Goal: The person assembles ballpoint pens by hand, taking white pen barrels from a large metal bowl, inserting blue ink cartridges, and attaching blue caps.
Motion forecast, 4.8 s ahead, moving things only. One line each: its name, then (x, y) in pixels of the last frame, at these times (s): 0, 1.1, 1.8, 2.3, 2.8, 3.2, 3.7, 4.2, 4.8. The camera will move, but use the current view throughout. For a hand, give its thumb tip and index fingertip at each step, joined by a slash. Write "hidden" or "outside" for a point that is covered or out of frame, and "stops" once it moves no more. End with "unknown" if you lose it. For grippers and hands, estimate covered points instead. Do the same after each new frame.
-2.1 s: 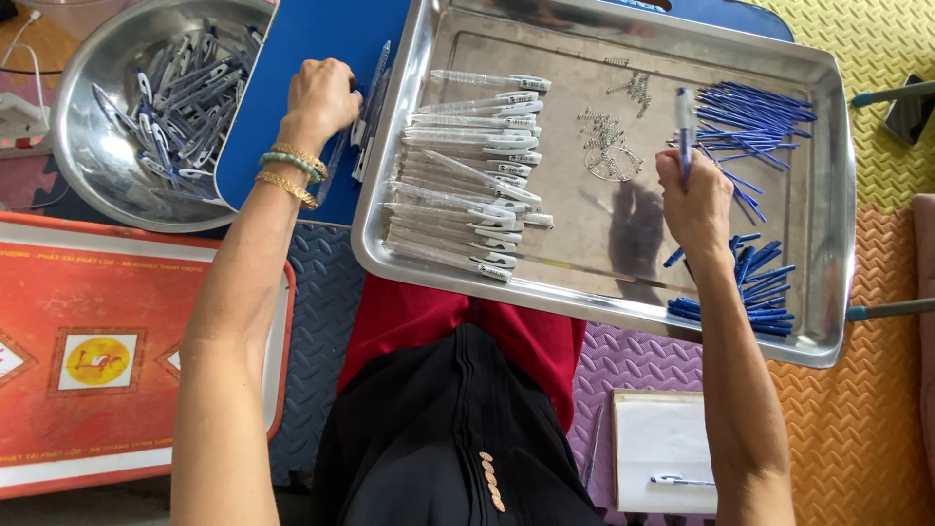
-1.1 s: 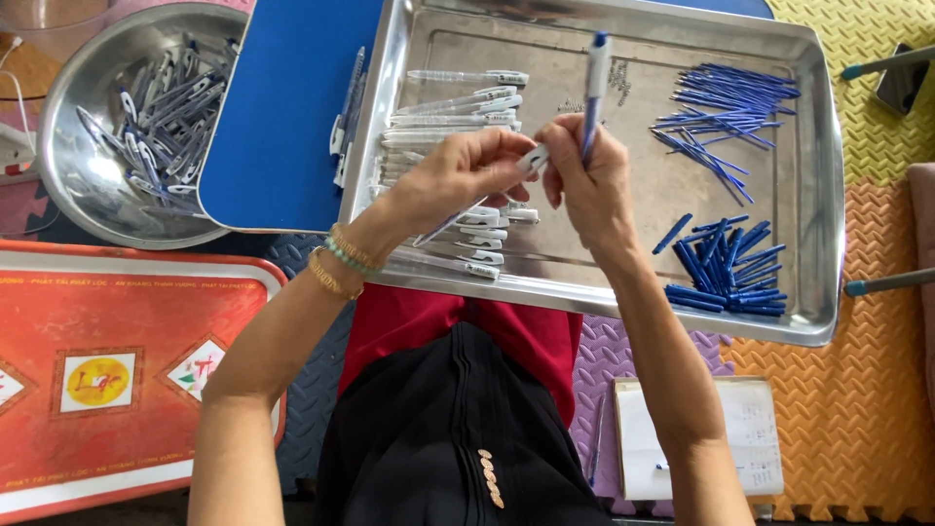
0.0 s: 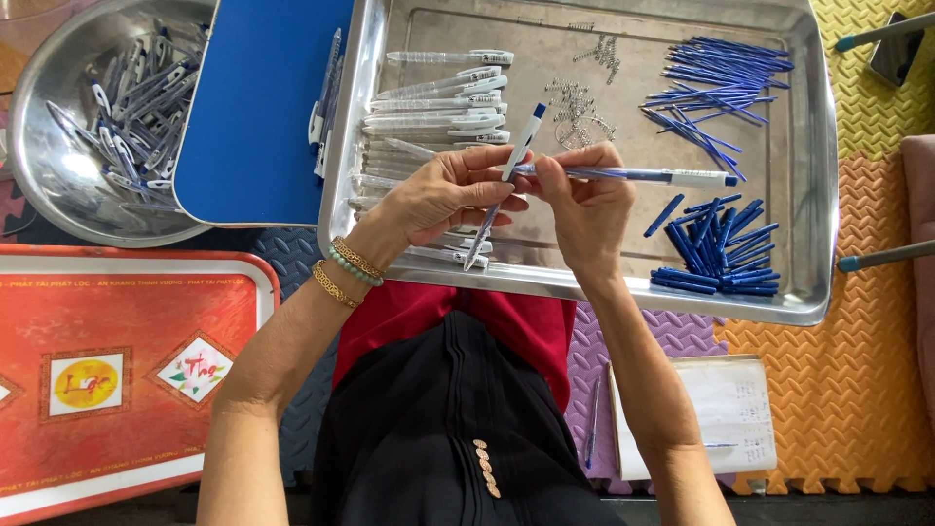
white and blue ballpoint pen: (625, 174) (696, 91) (693, 135) (769, 102) (698, 90) (682, 89) (664, 93) (831, 128) (744, 150)
clear pen barrel with white clip: (504, 186) (536, 215) (527, 213) (522, 147) (531, 91) (440, 75) (436, 83) hidden hidden
blue pen plunger cap: (539, 110) (633, 125) hidden hidden hidden hidden hidden hidden hidden
blue ink cartridge: hidden (604, 151) (605, 149) (691, 123) (676, 114) hidden hidden hidden hidden
left hand: (510, 190)/(528, 152) (547, 216)/(573, 184) (549, 209)/(571, 186) (539, 155)/(550, 152) (551, 83)/(545, 61) (454, 79)/(465, 57) (597, 110)/(595, 114) unknown
right hand: (545, 158)/(554, 157) (682, 76)/(651, 111) (661, 157)/(637, 160) (739, 91)/(727, 102) (696, 108)/(692, 97) (683, 105)/(691, 95) (671, 113)/(679, 107) (850, 101)/(782, 123) (685, 140)/(660, 163)

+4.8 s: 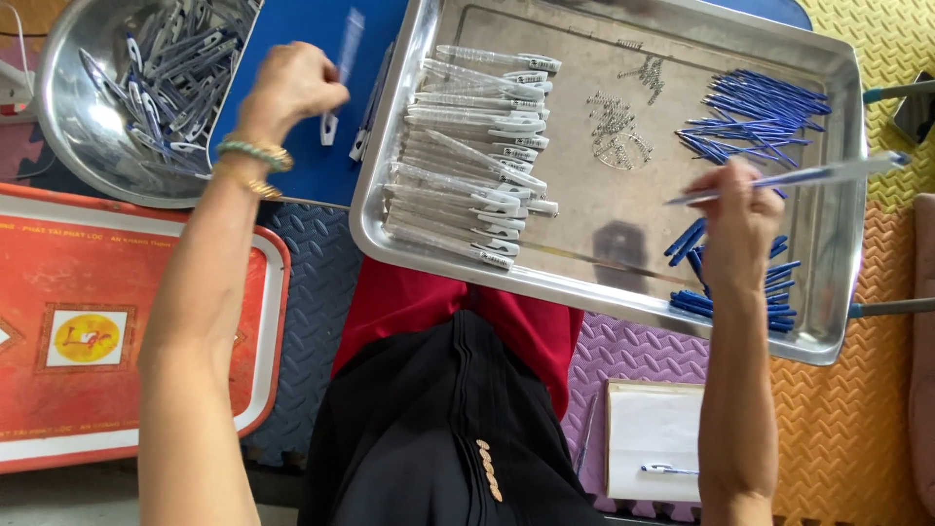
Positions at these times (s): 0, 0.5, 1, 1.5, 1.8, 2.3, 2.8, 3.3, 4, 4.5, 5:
white and blue ballpoint pen: (786, 178) (648, 146) (736, 158) (675, 240) (673, 243) (615, 284) (734, 134) (769, 209) (763, 138) (766, 140) (743, 160)
clear pen barrel with white clip: (342, 80) (485, 146) (548, 213) (548, 219) (548, 222) (540, 226) (559, 255) (548, 249) (550, 119) (643, 127) (556, 68)
blue pen plunger cap: hidden hidden (620, 163) (601, 150) (599, 154) (598, 157) (681, 176) (672, 188) (660, 206) stops
blue ink cartridge: hidden hidden hidden hidden hidden hidden (632, 200) (636, 194) (691, 141) (704, 139) hidden
left hand: (340, 95)/(343, 95) (509, 154)/(503, 138) (550, 232)/(574, 203) (555, 231)/(576, 195) (557, 235)/(578, 196) (555, 228)/(569, 197) (568, 259)/(601, 213) (567, 253)/(598, 217) (570, 123)/(572, 132) (636, 138)/(644, 142) (553, 83)/(585, 82)
right hand: (727, 162)/(698, 181) (578, 162)/(561, 143) (673, 156)/(629, 153) (591, 215)/(600, 204) (583, 216)/(591, 204) (576, 226)/(577, 230) (698, 141)/(684, 159) (759, 211)/(754, 210) (748, 117)/(733, 126) (757, 114)/(742, 119) (725, 164)/(724, 175)

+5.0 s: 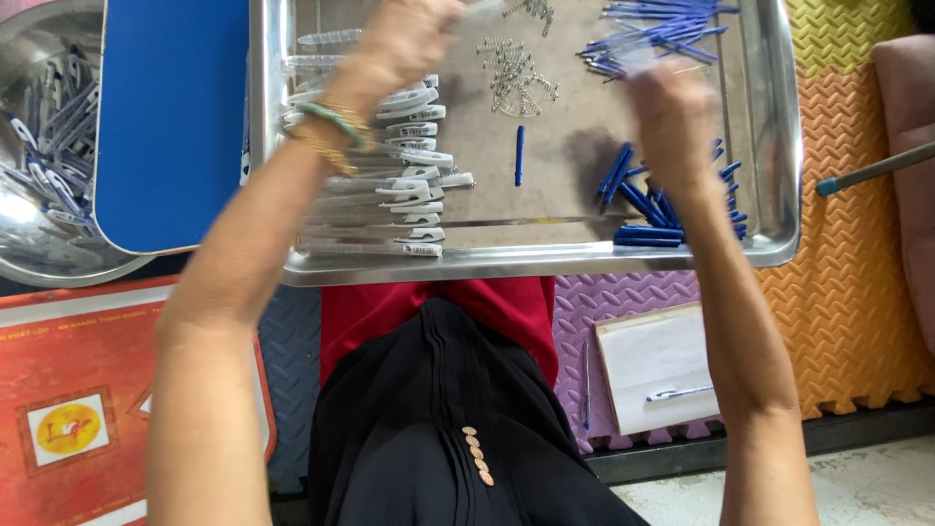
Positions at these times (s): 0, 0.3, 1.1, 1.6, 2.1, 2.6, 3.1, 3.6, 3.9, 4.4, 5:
white and blue ballpoint pen: (650, 70) (527, 178) (560, 165) (603, 139) (601, 138) (599, 147) (584, 141) (575, 152) (534, 231) (583, 173) (533, 231)
clear pen barrel with white clip: (431, 26) (363, 50) hidden hidden hidden hidden hidden hidden hidden hidden hidden
clear pen barrel with white clip: hidden hidden (242, 129) (249, 124) (398, 98) (432, 142) (453, 167) (458, 171) stops
blue pen plunger cap: hidden hidden hidden (283, 190) outside (448, 46) (467, 76) (468, 81) (478, 81) stops
left hand: (433, 43)/(468, 32) (374, 51)/(387, 35) (227, 125)/(229, 104) (246, 143)/(256, 82) (403, 142)/(427, 128) (431, 148)/(448, 115) (455, 172)/(475, 131) (464, 176)/(473, 133) (470, 173)/(481, 134) stops
right hand: (633, 80)/(637, 92) (532, 192)/(522, 173) (592, 179)/(568, 160) (563, 162)/(548, 155) (586, 154)/(521, 160) (500, 145)/(522, 134) (497, 142)/(511, 132) (480, 146)/(498, 145) (473, 175)/(480, 186) (491, 152)/(503, 148) (468, 168)/(474, 181)

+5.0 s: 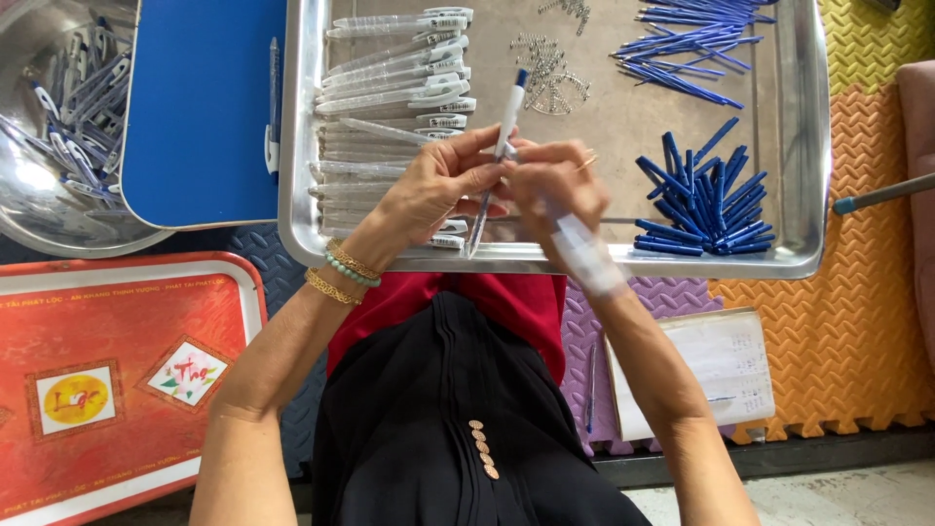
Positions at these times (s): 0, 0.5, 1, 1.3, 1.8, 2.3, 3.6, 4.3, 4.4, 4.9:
white and blue ballpoint pen: (567, 226) (615, 61) (617, 65) (603, 74) (596, 133) (663, 176) (653, 97) (614, 117) (615, 109) (631, 139)
clear pen barrel with white clip: (497, 164) (524, 181) (524, 187) (510, 181) (502, 179) (507, 180) (509, 192) (502, 188) (505, 185) (542, 176)
blue pen plunger cap: (522, 77) hidden hidden hidden hidden (552, 103) hidden hidden hidden hidden
left hand: (507, 167)/(518, 125) (525, 185)/(554, 134) (527, 190)/(556, 138) (515, 189)/(551, 147) (496, 190)/(532, 175) (505, 185)/(531, 147) (507, 204)/(540, 169) (505, 198)/(530, 204) (507, 195)/(536, 192) (574, 191)/(579, 155)
right hand: (506, 159)/(510, 173) (573, 79)/(563, 104) (580, 96)/(568, 120) (579, 101)/(591, 128) (564, 137)/(568, 136) (580, 151)/(583, 151) (572, 142)/(569, 147) (568, 134)/(574, 155) (568, 131)/(571, 148) (589, 136)/(594, 130)

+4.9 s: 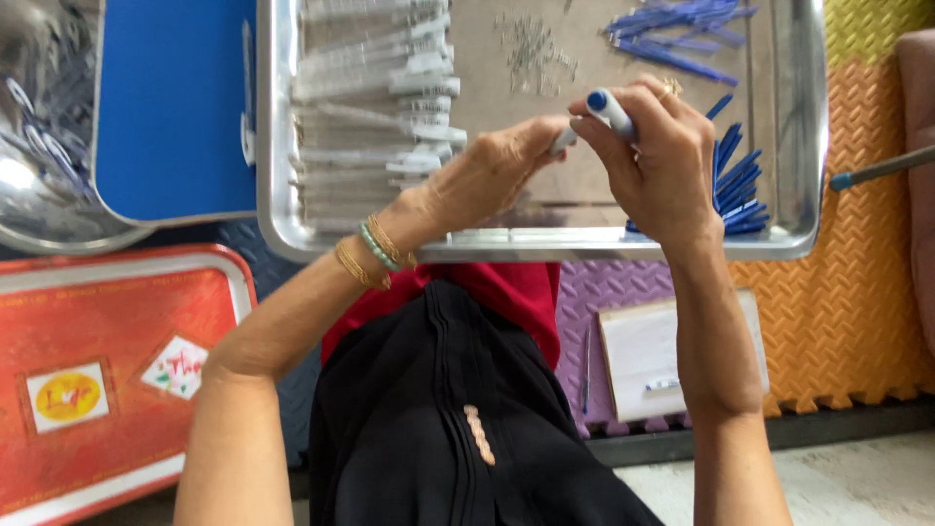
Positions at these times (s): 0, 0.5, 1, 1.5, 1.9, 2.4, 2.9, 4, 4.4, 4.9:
white and blue ballpoint pen: (619, 123) (652, 75) (691, 54) (789, 22) (783, 8) (766, 19) (771, 101) (661, 66) (546, 69) (649, 83)
clear pen barrel with white clip: (529, 164) (540, 163) (530, 188) (495, 196) (489, 170) (505, 141) (603, 78) (438, 42) hidden hidden
clear pen barrel with white clip: (247, 95) (247, 95) (247, 95) (247, 95) (247, 95) (247, 95) (247, 95) (247, 95) (247, 95) (213, 70)
blue pen plunger cap: hidden hidden (613, 105) (675, 59) (699, 38) (696, 54) hidden hidden hidden hidden
blue ink cartridge: hidden hidden hidden (594, 113) (595, 92) (551, 145) (684, 70) hidden hidden hidden
left hand: (562, 178)/(566, 140) (555, 163)/(574, 132) (535, 195)/(566, 170) (505, 207)/(537, 182) (494, 176)/(511, 175) (521, 156)/(520, 140) (620, 76)/(613, 84) (455, 35)/(461, 41) (385, 78)/(384, 71) (208, 36)/(212, 41)
right hand: (575, 121)/(581, 114) (580, 90)/(600, 108) (635, 61)/(641, 86) outside/(707, 62) outside/(734, 32) (732, 11)/(717, 37) (735, 112)/(729, 135) (640, 90)/(659, 88) (540, 85)/(553, 72) (617, 52)/(591, 91)

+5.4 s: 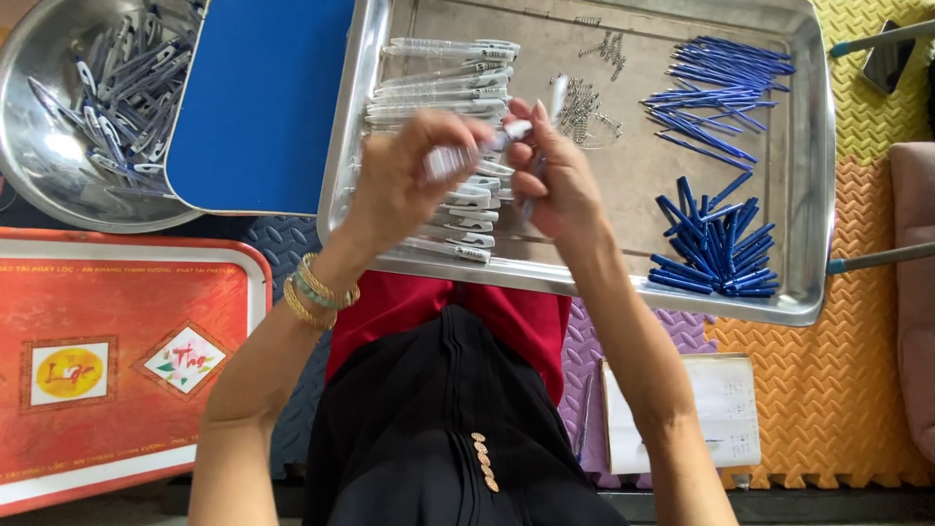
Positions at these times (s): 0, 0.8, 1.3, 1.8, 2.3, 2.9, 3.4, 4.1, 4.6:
white and blue ballpoint pen: (544, 146) (661, 178) (650, 193) (643, 219) (648, 91) (728, 162) (642, 184) (533, 210) (635, 230)
clear pen barrel with white clip: (475, 149) (524, 202) (528, 208) (527, 207) (532, 232) (517, 220) (528, 177) (540, 69) (445, 70)
blue pen plunger cap: hidden (545, 125) (549, 133) (558, 129) (598, 148) (598, 172) (598, 191) hidden hidden
blue ink cartridge: hidden hidden hidden hidden hidden (599, 149) (651, 106) hidden hidden
left hand: (476, 153)/(472, 134) (527, 207)/(545, 170) (538, 214)/(552, 173) (535, 204)/(548, 173) (544, 231)/(572, 179) (539, 217)/(569, 165) (549, 181)/(570, 125) (565, 77)/(556, 86) (444, 86)/(461, 66)
right hand: (539, 110)/(512, 109) (578, 181)/(604, 162) (564, 185)/(574, 175) (572, 184)/(564, 192) (618, 112)/(611, 147) (719, 183)/(719, 203) (676, 86)/(663, 101) (546, 199)/(536, 181) (672, 236)/(653, 217)

